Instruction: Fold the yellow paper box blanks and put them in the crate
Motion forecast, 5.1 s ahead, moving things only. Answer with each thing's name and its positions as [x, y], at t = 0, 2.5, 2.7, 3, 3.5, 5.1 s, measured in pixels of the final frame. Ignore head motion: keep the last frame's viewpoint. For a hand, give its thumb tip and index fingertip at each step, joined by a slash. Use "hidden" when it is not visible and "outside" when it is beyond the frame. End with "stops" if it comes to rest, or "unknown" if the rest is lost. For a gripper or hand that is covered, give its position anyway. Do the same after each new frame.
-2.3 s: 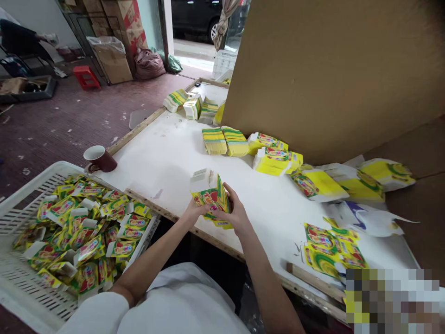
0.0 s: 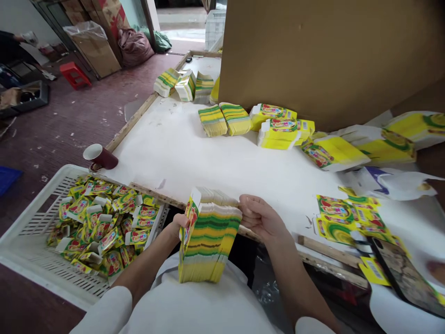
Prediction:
stack of yellow paper box blanks: [209, 236] [189, 210] [199, 203] [203, 176] [204, 175] [214, 195]
left hand: [192, 223]/[211, 211] [184, 190]/[190, 183] [194, 191]/[200, 183] [210, 180]/[203, 151] [211, 189]/[213, 162] [207, 158]/[219, 181]

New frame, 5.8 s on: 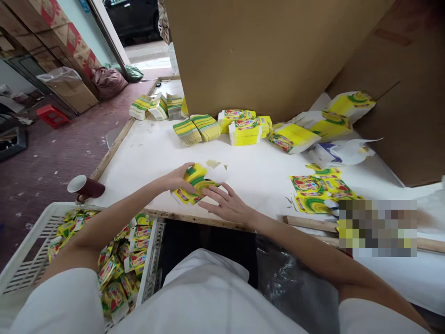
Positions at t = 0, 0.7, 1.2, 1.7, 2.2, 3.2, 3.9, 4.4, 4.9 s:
stack of yellow paper box blanks: [193, 184] [194, 183] [190, 183] [190, 183] [189, 174] [177, 186] [178, 181] stops
left hand: [198, 193]/[198, 167] [194, 199]/[194, 166] [187, 197]/[170, 170] [187, 195]/[171, 171] [189, 187]/[173, 163] [175, 203]/[170, 177] [181, 198]/[171, 170] [156, 179]/[159, 172] [164, 183]/[161, 172]
right hand: [211, 206]/[198, 204] [202, 197]/[202, 168] [202, 200]/[202, 166] [201, 196]/[203, 165] [199, 189]/[203, 160] [186, 199]/[182, 168] [188, 196]/[188, 168] [187, 193]/[188, 167] [187, 192]/[187, 166]

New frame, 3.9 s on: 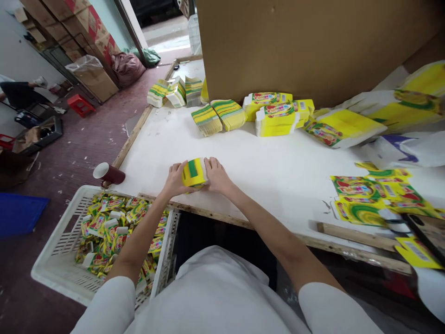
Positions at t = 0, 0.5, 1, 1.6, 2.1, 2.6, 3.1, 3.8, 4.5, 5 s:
left hand: [196, 192]/[187, 162] [171, 171]/[174, 164] [180, 176]/[177, 163] [197, 185]/[187, 166] [197, 185]/[189, 159] [197, 184]/[190, 161] [196, 183]/[190, 160] [197, 191]/[188, 167] [197, 186]/[187, 167] [198, 185]/[187, 167]
right hand: [204, 190]/[205, 160] [203, 186]/[205, 159] [203, 186]/[204, 158] [203, 185]/[203, 157] [219, 188]/[217, 167] [221, 183]/[212, 176] [212, 177]/[211, 173] [208, 188]/[210, 182] [218, 202]/[215, 202] [221, 187]/[213, 184]

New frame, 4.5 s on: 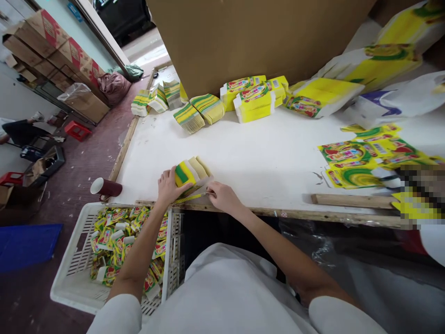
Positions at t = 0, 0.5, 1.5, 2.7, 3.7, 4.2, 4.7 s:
right hand: [211, 195]/[208, 195] [211, 179]/[204, 178] [192, 187]/[197, 189] [203, 176]/[201, 178] [205, 182]/[203, 184] [205, 176]/[199, 174] [199, 174]/[198, 170]

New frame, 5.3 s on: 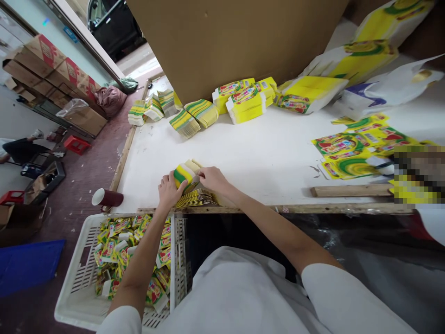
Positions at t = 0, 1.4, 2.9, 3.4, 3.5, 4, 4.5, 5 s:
right hand: [201, 178]/[199, 180] [191, 181]/[194, 183] [197, 174]/[197, 174] [199, 179]/[196, 175] [204, 181]/[198, 179] [204, 174]/[198, 172] [198, 174]/[197, 169] [185, 181]/[191, 184]

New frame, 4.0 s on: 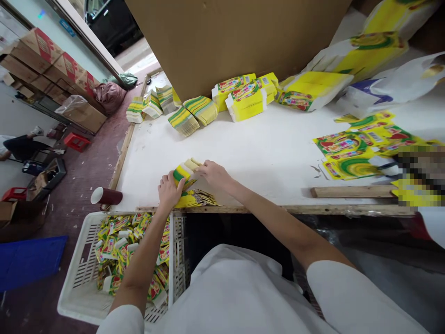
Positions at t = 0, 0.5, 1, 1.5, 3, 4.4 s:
right hand: [202, 173]/[197, 171] [196, 173]/[195, 168] [184, 180]/[190, 183] [202, 188]/[202, 190] [201, 176]/[197, 176] [188, 181]/[193, 181]

